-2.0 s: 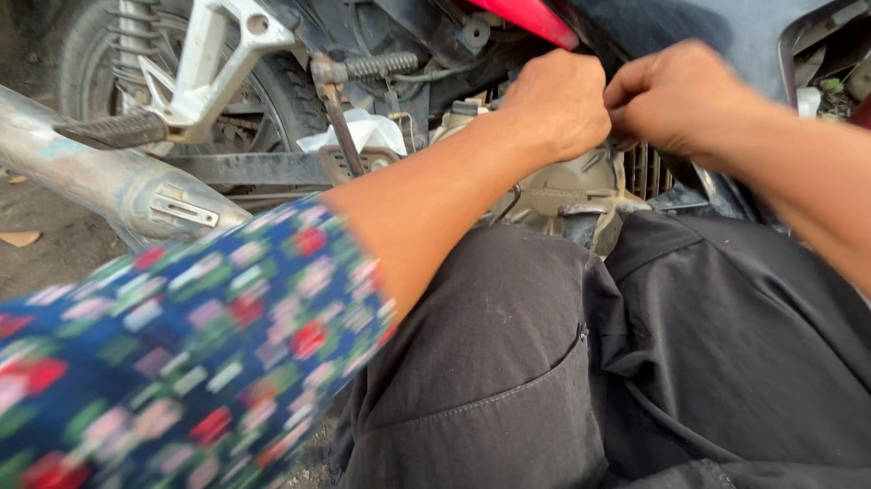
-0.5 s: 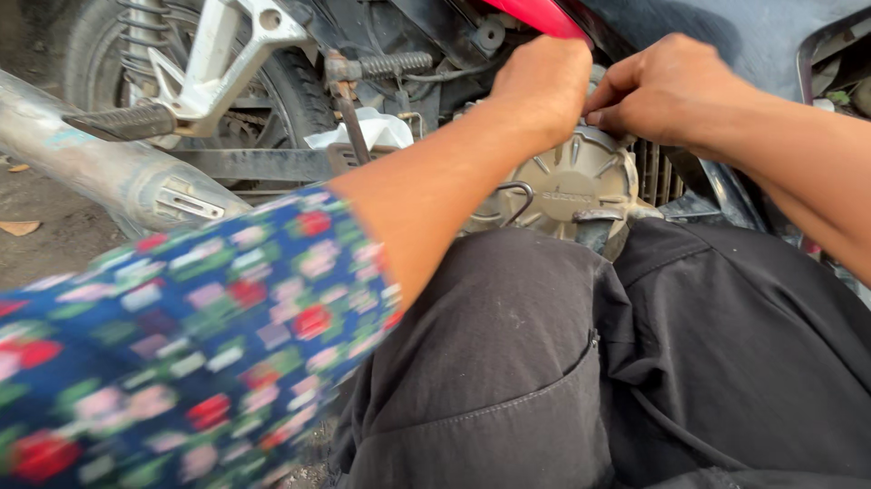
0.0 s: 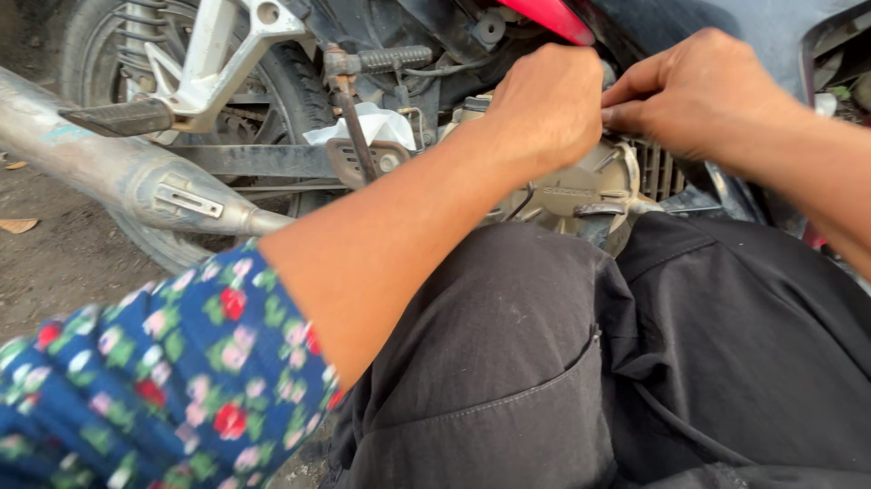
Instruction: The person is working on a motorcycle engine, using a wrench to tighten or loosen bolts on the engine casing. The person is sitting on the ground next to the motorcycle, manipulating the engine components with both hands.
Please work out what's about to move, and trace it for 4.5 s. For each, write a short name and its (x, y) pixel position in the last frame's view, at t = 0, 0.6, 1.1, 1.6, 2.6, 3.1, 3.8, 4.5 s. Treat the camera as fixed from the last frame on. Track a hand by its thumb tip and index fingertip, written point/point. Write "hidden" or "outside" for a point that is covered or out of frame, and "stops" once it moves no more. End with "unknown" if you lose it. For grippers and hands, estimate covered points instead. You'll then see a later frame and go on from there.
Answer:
left hand: (579, 120)/(573, 106) (583, 128)/(570, 132) (585, 128)/(573, 130) (581, 122)/(570, 132) (578, 121)/(566, 123) (595, 121)/(570, 122) (593, 120)/(581, 124) (605, 117)/(577, 111)
right hand: (614, 120)/(611, 105) (594, 124)/(583, 124) (588, 129)/(583, 131) (599, 129)/(591, 127) (621, 128)/(605, 126) (620, 127)/(612, 126) (597, 126)/(583, 126) (633, 124)/(628, 132)

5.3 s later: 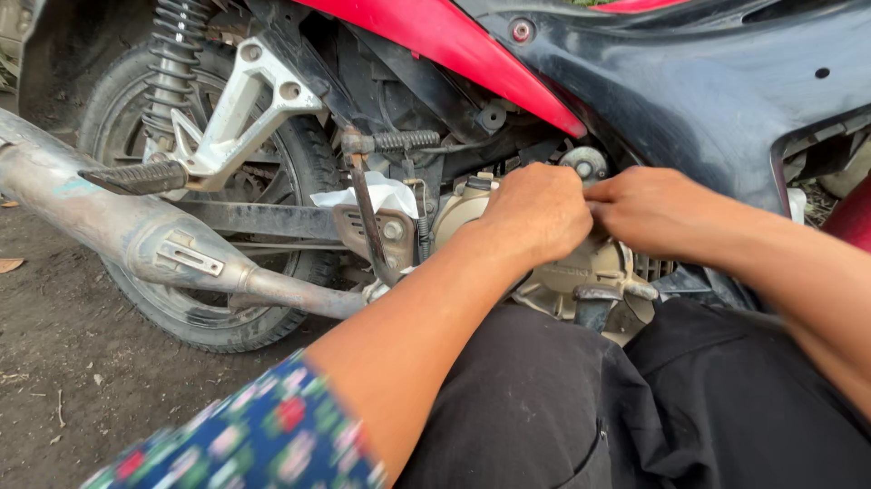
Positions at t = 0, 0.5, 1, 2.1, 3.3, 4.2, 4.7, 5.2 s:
small metal wrench: (616, 179) hidden hidden hidden hidden hidden hidden (527, 170)
left hand: (571, 214)/(560, 213) (581, 199)/(574, 195) (635, 212)/(623, 207) (648, 250)/(663, 239) (568, 203)/(562, 198) (588, 211)/(581, 202) (570, 175)/(565, 168) (508, 144)/(509, 141)
right hand: (597, 217)/(578, 206) (608, 210)/(596, 197) (649, 237)/(631, 233) (649, 246)/(658, 253) (612, 197)/(596, 185) (605, 189)/(588, 171) (605, 194)/(584, 181) (549, 180)/(539, 165)

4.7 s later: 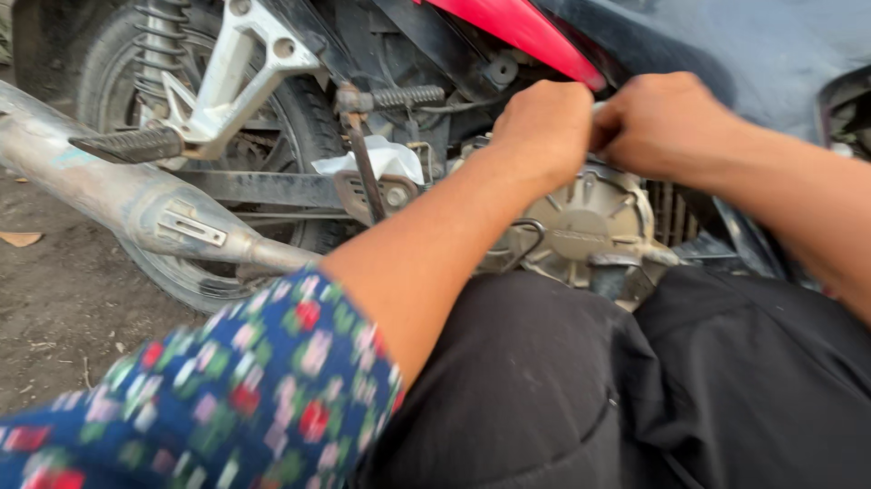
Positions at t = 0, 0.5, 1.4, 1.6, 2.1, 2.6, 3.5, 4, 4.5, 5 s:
left hand: (574, 135)/(569, 128) (508, 104)/(510, 101) (512, 136)/(516, 132) (504, 140)/(514, 131) (517, 125)/(523, 120) (521, 139)/(528, 128) (551, 138)/(558, 130) (565, 138)/(568, 130) (573, 134)/(576, 119) (577, 140)/(580, 115)
right hand: (613, 156)/(591, 143) (553, 142)/(543, 127) (529, 149)/(546, 137) (529, 141)/(549, 133) (530, 146)/(551, 136) (537, 155)/(554, 139) (561, 153)/(580, 139) (586, 144)/(591, 134) (581, 151)/(585, 132) (595, 158)/(599, 146)

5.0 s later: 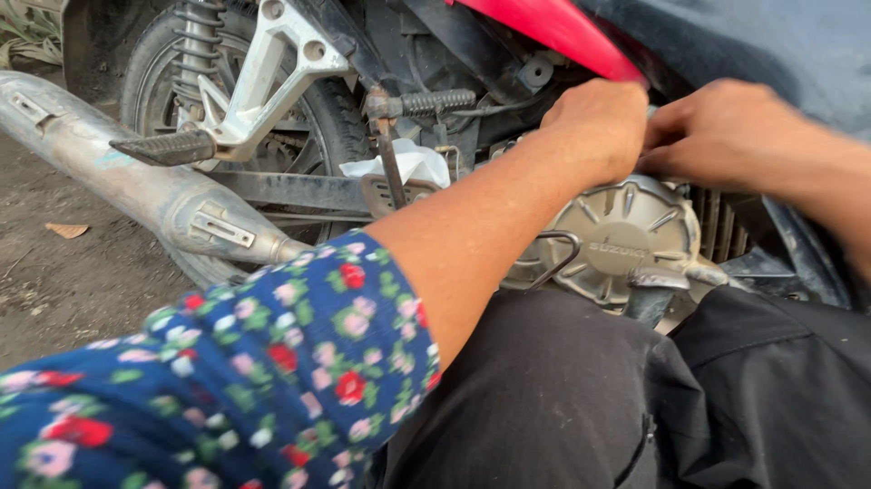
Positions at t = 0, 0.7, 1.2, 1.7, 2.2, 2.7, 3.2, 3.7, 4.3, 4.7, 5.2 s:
small metal wrench: hidden (657, 170) (658, 169) (654, 168) (654, 172) (653, 174) (661, 176) (657, 177) (666, 184) (638, 167) (639, 166)
left hand: (618, 146)/(622, 119) (630, 145)/(634, 122) (621, 155)/(628, 134) (608, 164)/(618, 147) (606, 161)/(619, 140) (605, 166)/(617, 147) (616, 163)/(628, 143) (608, 159)/(618, 138) (624, 168)/(638, 150) (607, 154)/(608, 135) (602, 156)/(604, 140)
right hand: (637, 165)/(641, 152) (682, 174)/(679, 163) (685, 175)/(678, 166) (679, 176)/(672, 164) (683, 177)/(676, 163) (687, 179)/(676, 163) (689, 183)/(683, 167) (687, 183)/(679, 167) (699, 190)/(688, 171) (660, 165)/(648, 156) (661, 165)/(646, 153)

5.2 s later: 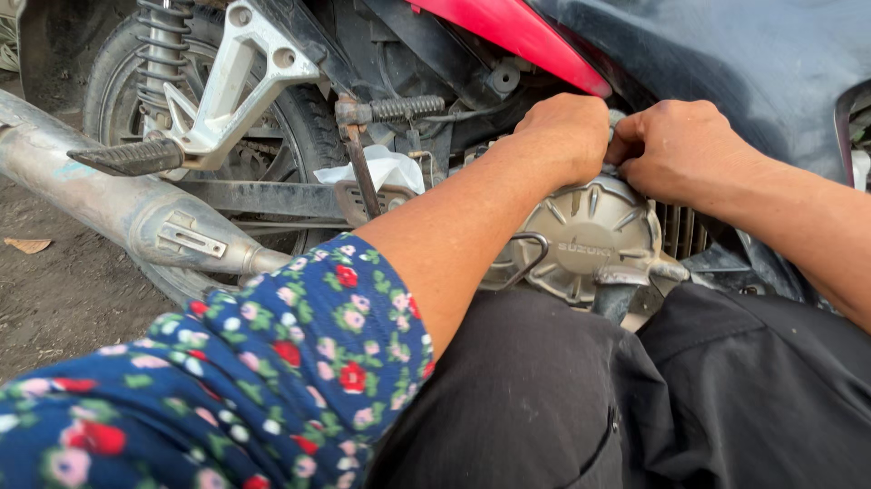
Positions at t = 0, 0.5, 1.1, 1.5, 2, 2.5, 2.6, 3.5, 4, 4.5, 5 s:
left hand: (574, 158)/(576, 143) (595, 168)/(589, 140) (592, 163)/(589, 141) (587, 154)/(585, 133) (581, 155)/(583, 133) (601, 155)/(599, 136) (600, 155)/(599, 133) (653, 175)/(654, 141) (646, 158)/(647, 138) (582, 161)/(583, 139) (568, 157)/(569, 137)
right hand: (630, 168)/(616, 156) (624, 172)/(624, 157) (626, 172)/(628, 153) (605, 165)/(603, 141) (601, 162)/(604, 141) (618, 168)/(618, 153) (613, 165)/(613, 147) (670, 195)/(670, 185) (664, 192)/(670, 185) (631, 172)/(625, 159) (601, 167)/(598, 151)

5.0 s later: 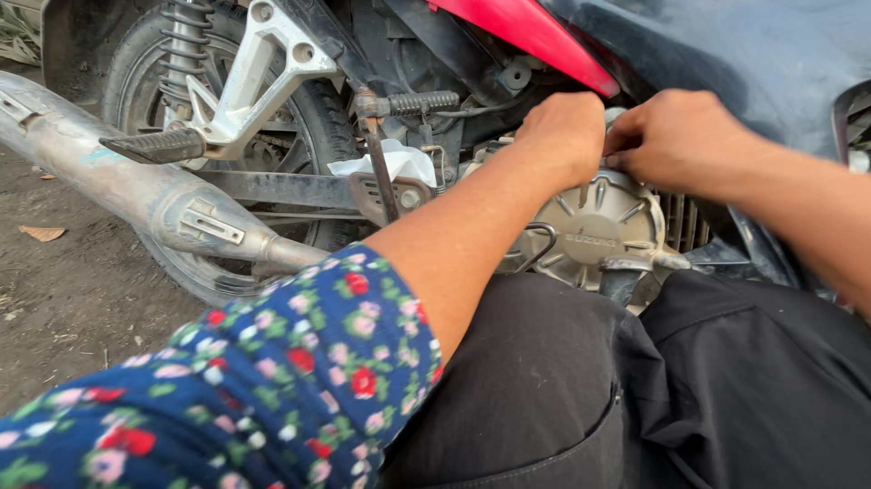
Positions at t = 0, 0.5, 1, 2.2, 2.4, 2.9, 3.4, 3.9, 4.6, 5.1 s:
left hand: (576, 155)/(577, 134) (509, 100)/(509, 98) (509, 127)/(508, 117) (518, 139)/(517, 124) (534, 127)/(537, 119) (532, 135)/(534, 121) (539, 152)/(533, 138) (554, 146)/(547, 128) (543, 155)/(549, 140) (544, 156)/(549, 145)
right hand: (608, 164)/(605, 149) (544, 126)/(537, 112) (536, 133)/(532, 125) (549, 145)/(536, 129) (553, 150)/(550, 136) (555, 144)/(548, 129) (558, 167)/(560, 152) (562, 165)/(565, 150) (577, 159)/(577, 146) (576, 159)/(574, 140)

